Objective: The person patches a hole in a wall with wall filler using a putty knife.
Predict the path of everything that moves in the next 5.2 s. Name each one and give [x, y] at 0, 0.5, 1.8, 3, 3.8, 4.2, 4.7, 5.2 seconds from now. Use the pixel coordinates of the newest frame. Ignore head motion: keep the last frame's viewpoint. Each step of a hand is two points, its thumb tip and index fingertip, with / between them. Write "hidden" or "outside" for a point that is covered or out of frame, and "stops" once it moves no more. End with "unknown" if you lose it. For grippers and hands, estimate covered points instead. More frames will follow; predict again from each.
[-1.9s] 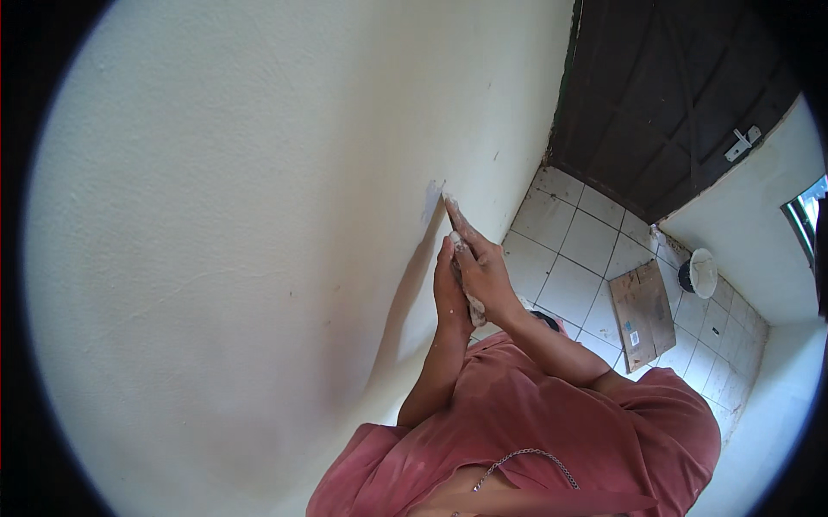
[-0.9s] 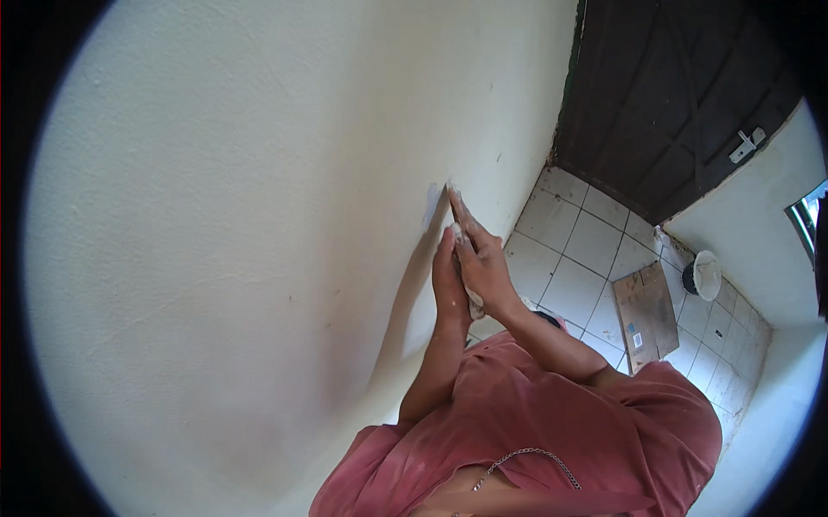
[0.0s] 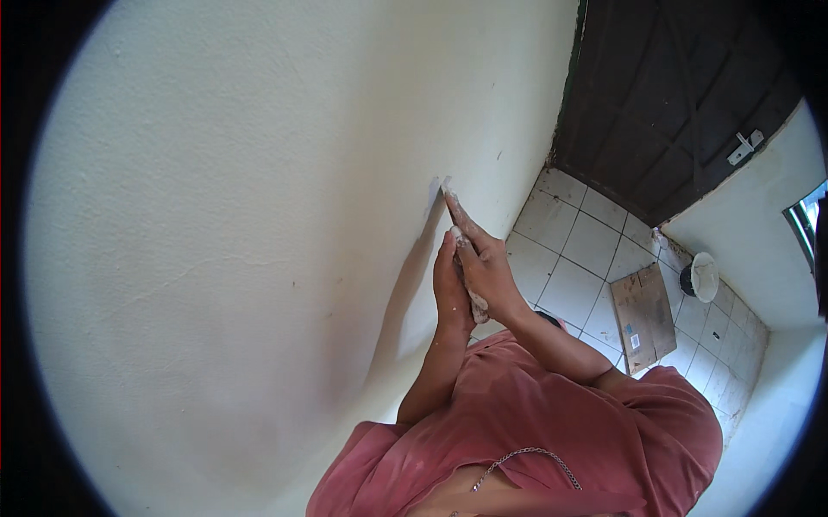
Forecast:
metal putty knife: [462, 253] [462, 250] [459, 238] [521, 228] [529, 194] [477, 211] [471, 215] [471, 217]
left hand: [449, 231]/[474, 227] [447, 231]/[471, 229] [445, 227]/[472, 223] [482, 251]/[463, 224] [514, 252]/[502, 239] [470, 215]/[469, 205] [457, 213]/[469, 197] [456, 217]/[469, 199]
right hand: [460, 236]/[452, 193] [458, 239]/[451, 193] [459, 234]/[450, 187] [516, 202]/[519, 175] [522, 193]/[515, 194] [476, 213]/[470, 216] [477, 216]/[464, 209] [475, 220]/[456, 206]

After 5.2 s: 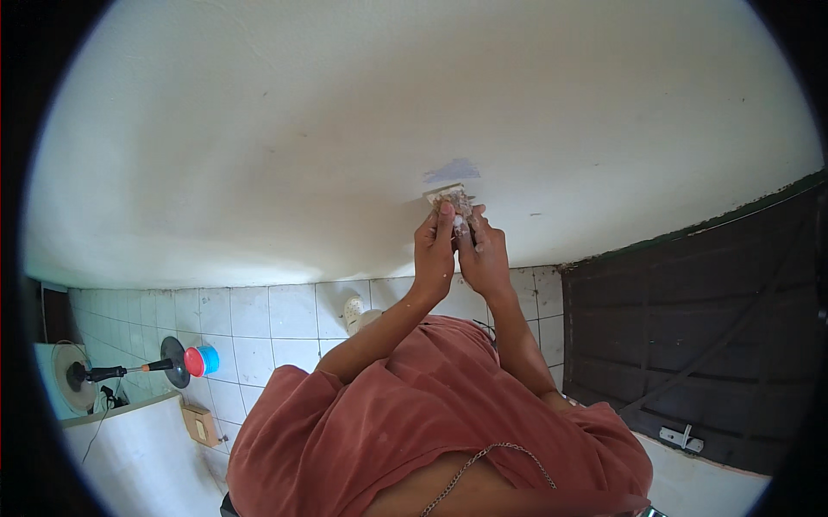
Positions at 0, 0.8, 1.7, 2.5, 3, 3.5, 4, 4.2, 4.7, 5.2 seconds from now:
metal putty knife: [457, 217] [445, 219] [445, 236] [455, 233] [454, 235] [455, 237] [457, 237] [457, 234] [462, 235] [462, 227]
left hand: [445, 203]/[472, 205] [424, 204]/[451, 202] [432, 202]/[449, 210] [421, 199]/[441, 208] [424, 200]/[441, 212] [428, 196]/[445, 211] [428, 194]/[447, 207] [430, 195]/[447, 208] [443, 194]/[458, 207] [453, 186]/[465, 200]
right hand: [457, 223]/[459, 199] [440, 222]/[440, 207] [461, 266]/[454, 260] [474, 251]/[463, 246] [469, 253]/[458, 250] [470, 255]/[456, 248] stops

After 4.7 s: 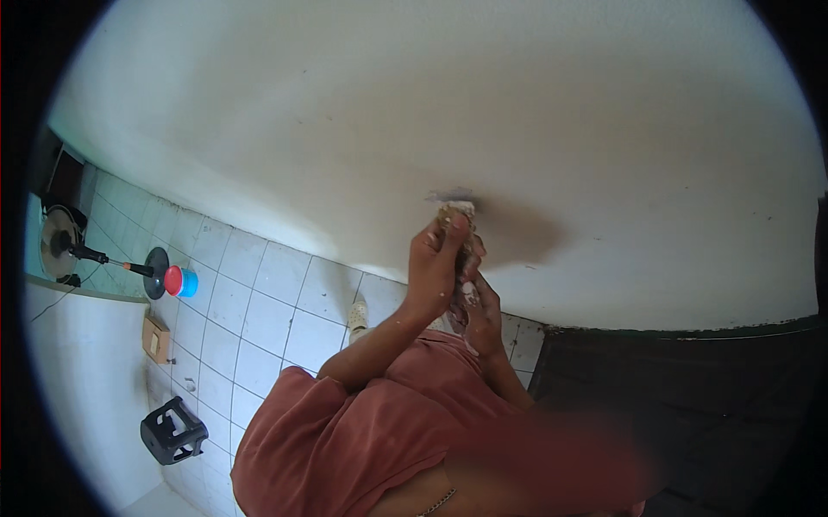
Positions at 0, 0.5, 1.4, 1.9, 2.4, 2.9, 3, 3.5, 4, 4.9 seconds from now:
metal putty knife: [461, 258] [462, 252] [490, 268] [484, 261] [512, 256] [465, 254] [452, 233] [434, 231] [437, 237] [441, 236]
left hand: [456, 213]/[466, 232] [468, 210]/[475, 227] [443, 288]/[454, 298] [436, 242]/[445, 254] [406, 255]/[420, 258] [403, 236]/[421, 253] [409, 228]/[429, 248] [425, 213]/[454, 239] [453, 222]/[475, 256] [451, 217]/[467, 255]
right hand: [465, 283]/[453, 268] [463, 279]/[451, 265] [486, 267]/[520, 245] [495, 247]/[526, 243] [517, 244]/[545, 241] [480, 238]/[511, 238] [476, 229]/[508, 229] [450, 227]/[483, 221] [452, 233]/[485, 224] [452, 229]/[490, 218]

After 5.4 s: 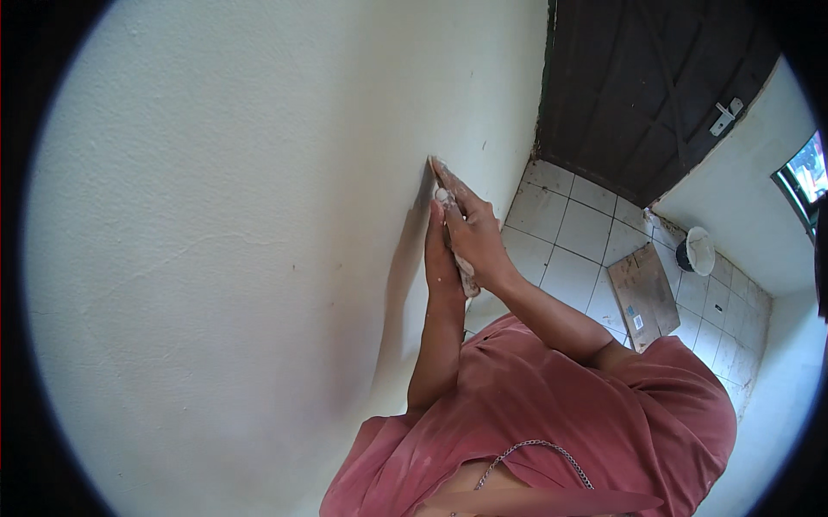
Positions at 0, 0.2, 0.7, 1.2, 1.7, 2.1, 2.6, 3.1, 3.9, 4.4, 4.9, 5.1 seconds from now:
metal putty knife: [450, 221] [451, 222] [452, 221] [454, 225] [451, 222] [455, 223] [454, 217] [509, 252] [525, 245] [535, 339] [655, 493] [643, 512]
left hand: [434, 205]/[467, 196] [432, 206]/[465, 198] [435, 200]/[466, 191] [438, 201]/[466, 188] [437, 199]/[465, 188] [437, 199]/[464, 188] [437, 197]/[465, 187] [498, 231]/[507, 227] [501, 247]/[489, 246] [574, 381]/[554, 394] [669, 494]/[660, 505] [664, 504]/[658, 516]
right hand: [447, 207]/[438, 173] [448, 204]/[437, 166] [451, 198]/[442, 162] [454, 197]/[441, 163] [451, 196]/[441, 162] [451, 197]/[442, 162] [454, 198]/[443, 163] [501, 261]/[504, 229] [538, 255]/[522, 246] [549, 357]/[538, 372] [675, 479]/[659, 499] outside

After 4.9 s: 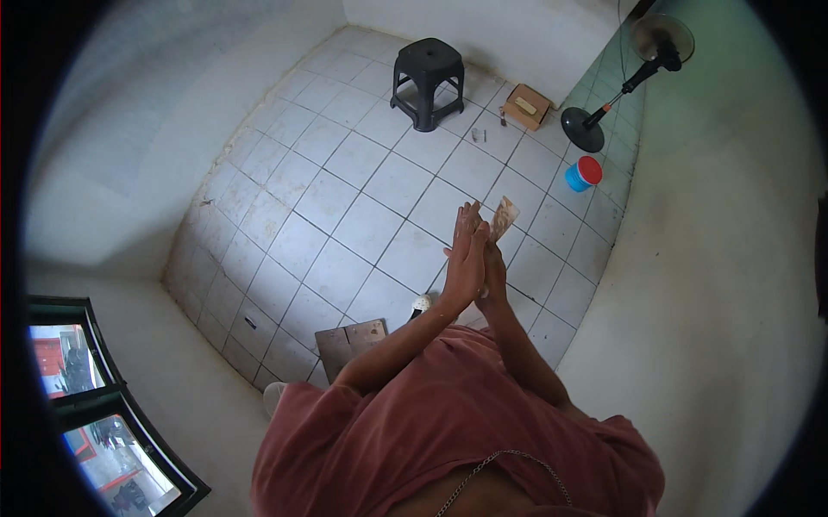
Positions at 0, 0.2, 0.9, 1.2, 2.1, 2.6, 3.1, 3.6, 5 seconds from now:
metal putty knife: [495, 234] [475, 183] [466, 100] [482, 96] [469, 61] [386, 49] [393, 19] [371, 84] [372, 156]
black plastic stool: [428, 81] [428, 81] [428, 81] [428, 81] [429, 76] [380, 94] [465, 16] [441, 66] [404, 122]
left hand: [504, 245]/[495, 215] [487, 213]/[479, 182] [428, 108]/[424, 110] [416, 93]/[417, 100] [424, 84]/[408, 105] [411, 93]/[399, 139] [489, 9]/[505, 37] [460, 70]/[480, 92] [411, 139]/[422, 150]
right hand: [463, 240]/[476, 211] [473, 169]/[461, 162] [461, 91]/[453, 97] [480, 92]/[474, 97] [462, 63]/[460, 68] [392, 53]/[380, 66] [401, 17]/[395, 34] [376, 75]/[380, 98] [384, 146]/[383, 163]

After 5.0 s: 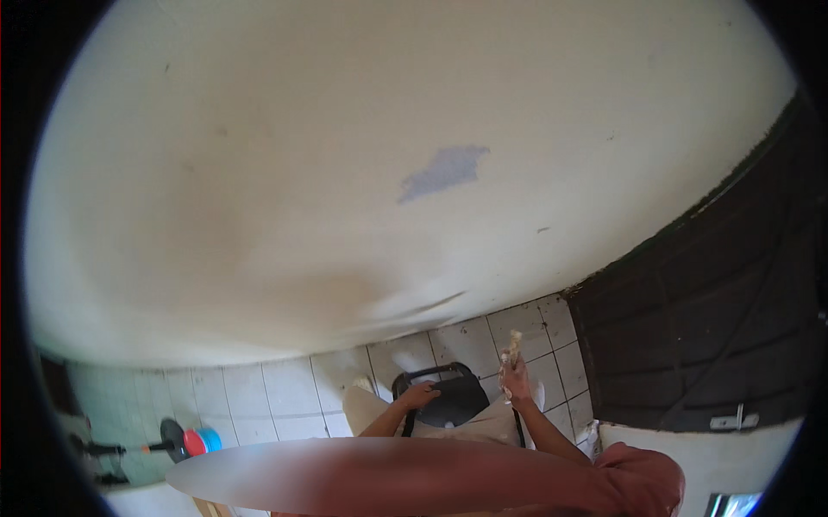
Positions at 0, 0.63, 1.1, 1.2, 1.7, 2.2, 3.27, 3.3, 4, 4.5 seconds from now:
metal putty knife: [512, 361] [481, 290] [458, 258] [454, 248] [455, 256] [451, 255] [451, 261] stops
black plastic stool: [442, 397] [435, 363] stops
left hand: [433, 394]/[427, 380] [446, 334]/[442, 329] [458, 246]/[463, 240] [457, 233]/[463, 231] [459, 238]/[466, 238] [449, 236]/[461, 241] [452, 238]/[457, 252] stops
right hand: [497, 361]/[503, 352] [482, 295]/[479, 285] [459, 264]/[447, 262] [457, 261]/[443, 265] [457, 270]/[443, 271] [453, 272]/[441, 272] [451, 279]/[439, 280] [450, 279]/[438, 280] [453, 278]/[440, 278] [453, 283]/[445, 286]

